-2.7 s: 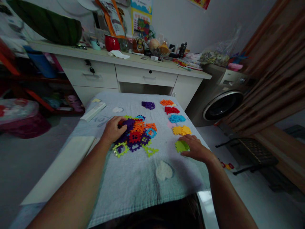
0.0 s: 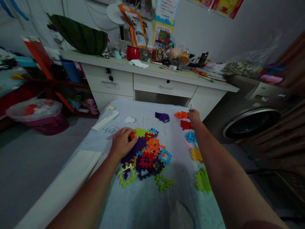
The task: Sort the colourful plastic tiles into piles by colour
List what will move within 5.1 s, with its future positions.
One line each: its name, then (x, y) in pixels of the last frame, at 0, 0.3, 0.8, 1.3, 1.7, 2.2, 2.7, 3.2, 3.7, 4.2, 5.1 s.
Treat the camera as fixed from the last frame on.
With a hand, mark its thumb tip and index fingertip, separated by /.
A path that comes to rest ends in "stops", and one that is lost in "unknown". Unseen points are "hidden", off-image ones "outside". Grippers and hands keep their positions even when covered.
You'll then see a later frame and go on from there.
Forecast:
light blue openwork tile: (153, 132) (153, 132) (154, 131) (185, 129) (203, 137) (201, 139) hidden hidden hidden hidden hidden
orange openwork tile: (153, 145) (153, 145) (153, 145) (153, 145) (153, 145) (153, 145) (153, 145) (160, 148) (173, 132) (183, 115) (182, 115)
right hand: (187, 114)/(187, 111) (169, 119)/(168, 117) (156, 134)/(153, 131) (189, 129)/(188, 128) (210, 137)/(209, 137) (205, 134)/(203, 134) (158, 152)/(160, 141) (166, 149)/(164, 146) (179, 133)/(177, 130) (188, 115)/(187, 113) (178, 123)/(177, 117)

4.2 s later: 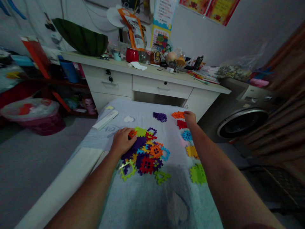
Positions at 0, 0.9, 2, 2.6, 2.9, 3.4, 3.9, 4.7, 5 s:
orange window tile: (156, 151) (156, 151) (159, 145) (164, 144) (171, 123) (178, 113) (177, 114) (178, 115) hidden
red openwork tile: (151, 137) (151, 137) (151, 137) (151, 137) (151, 137) (151, 137) (151, 137) (151, 138) (167, 127)
right hand: (184, 115)/(183, 113) (175, 122)/(174, 117) (163, 145)/(163, 143) (169, 142)/(166, 139) (174, 123)/(174, 123) (180, 114)/(179, 111) (180, 115)/(179, 112) (155, 141)/(155, 139) (172, 125)/(172, 128)

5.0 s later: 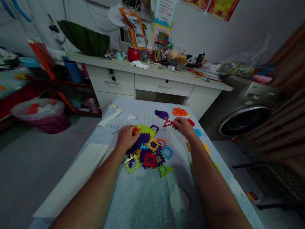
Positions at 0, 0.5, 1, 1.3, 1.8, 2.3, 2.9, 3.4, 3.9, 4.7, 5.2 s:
red openwork tile: (169, 124) (187, 121) (186, 121) (187, 122) (188, 123) hidden hidden hidden hidden hidden hidden
yellow square frame tile: (153, 144) (153, 144) (153, 144) (153, 144) (153, 145) (156, 140) (190, 141) (191, 147) stops
light blue square frame tile: (167, 152) (167, 152) (167, 152) (167, 152) (167, 152) (167, 152) (167, 152) (167, 152) (168, 152) (178, 144) (188, 131)
right hand: (174, 122)/(173, 125) (191, 119)/(190, 119) (190, 120)/(188, 118) (179, 122)/(177, 121) (155, 147)/(154, 141) (159, 141)/(160, 139) (195, 142)/(190, 138) (195, 148)/(192, 144) (169, 160)/(166, 149) (182, 144)/(181, 139) (193, 132)/(191, 132)

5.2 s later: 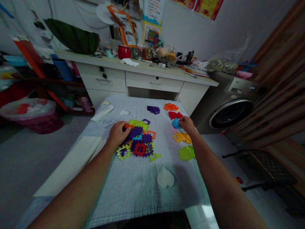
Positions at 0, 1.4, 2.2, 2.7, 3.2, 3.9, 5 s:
orange frame tile: (151, 135) (153, 133) (172, 113) hidden hidden (169, 105) hidden
lime green square tile: (143, 127) (143, 127) (143, 127) (143, 127) (143, 127) (143, 127) (150, 129)
left hand: (130, 128)/(129, 126) (133, 139)/(130, 130) (134, 136)/(131, 128) stops
right hand: (181, 123)/(179, 123) (157, 133)/(155, 129) (174, 110)/(176, 109) unknown

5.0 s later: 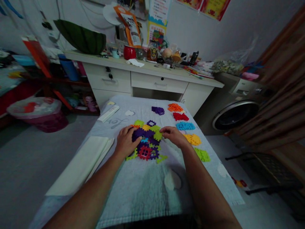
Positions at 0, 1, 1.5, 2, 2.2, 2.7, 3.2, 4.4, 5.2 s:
lime green square tile: (156, 130) (194, 141) (205, 155) stops
lime green square tile: (158, 136) (158, 136) (158, 136) (158, 136) (158, 136) (160, 137) (162, 140) (166, 147) (193, 159)
left hand: (140, 137)/(138, 129) (140, 137)/(138, 130) (140, 137)/(138, 130) (140, 137)/(138, 130) (140, 137)/(138, 130) (137, 132)/(136, 128) (154, 155)/(154, 140) (157, 163)/(157, 145) (159, 161)/(159, 147)
right hand: (163, 136)/(160, 133) (197, 140)/(197, 138) (210, 152)/(207, 151) (185, 145)/(183, 141) (166, 143)/(163, 138) (162, 141)/(161, 132) (162, 142)/(162, 136) (168, 145)/(166, 142) (197, 153)/(193, 155)

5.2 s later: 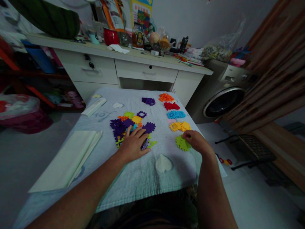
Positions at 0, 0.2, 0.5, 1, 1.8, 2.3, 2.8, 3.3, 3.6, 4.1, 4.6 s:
solid purple square tile: (150, 127) (150, 127) (150, 127) (150, 124) (153, 109) (145, 101) (145, 101) (145, 101) (145, 101) (145, 101) hidden
purple square frame tile: (142, 114) (142, 114) (142, 114) (142, 114) (142, 114) (142, 114) (142, 114) (140, 114) (140, 115) (140, 114) (142, 104)
left hand: (150, 149)/(149, 136) (150, 149)/(149, 136) (150, 149)/(149, 136) (149, 150)/(149, 136) (150, 147)/(148, 135) (120, 120)/(120, 117) stops
right hand: (186, 138)/(183, 140) (181, 137)/(178, 136) (160, 130)/(155, 128) (154, 127)/(152, 121) (158, 109)/(158, 108) (149, 103)/(150, 102) (148, 109)/(147, 109) (145, 116)/(146, 116) (144, 116)/(145, 114) (143, 115)/(145, 113) (144, 105)/(147, 104)

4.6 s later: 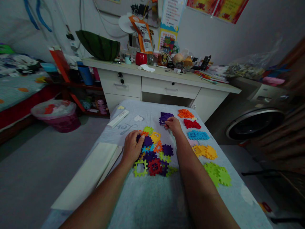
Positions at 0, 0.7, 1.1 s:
right hand: (164, 122)/(168, 121) (167, 123)/(166, 121) (168, 150)/(168, 145)

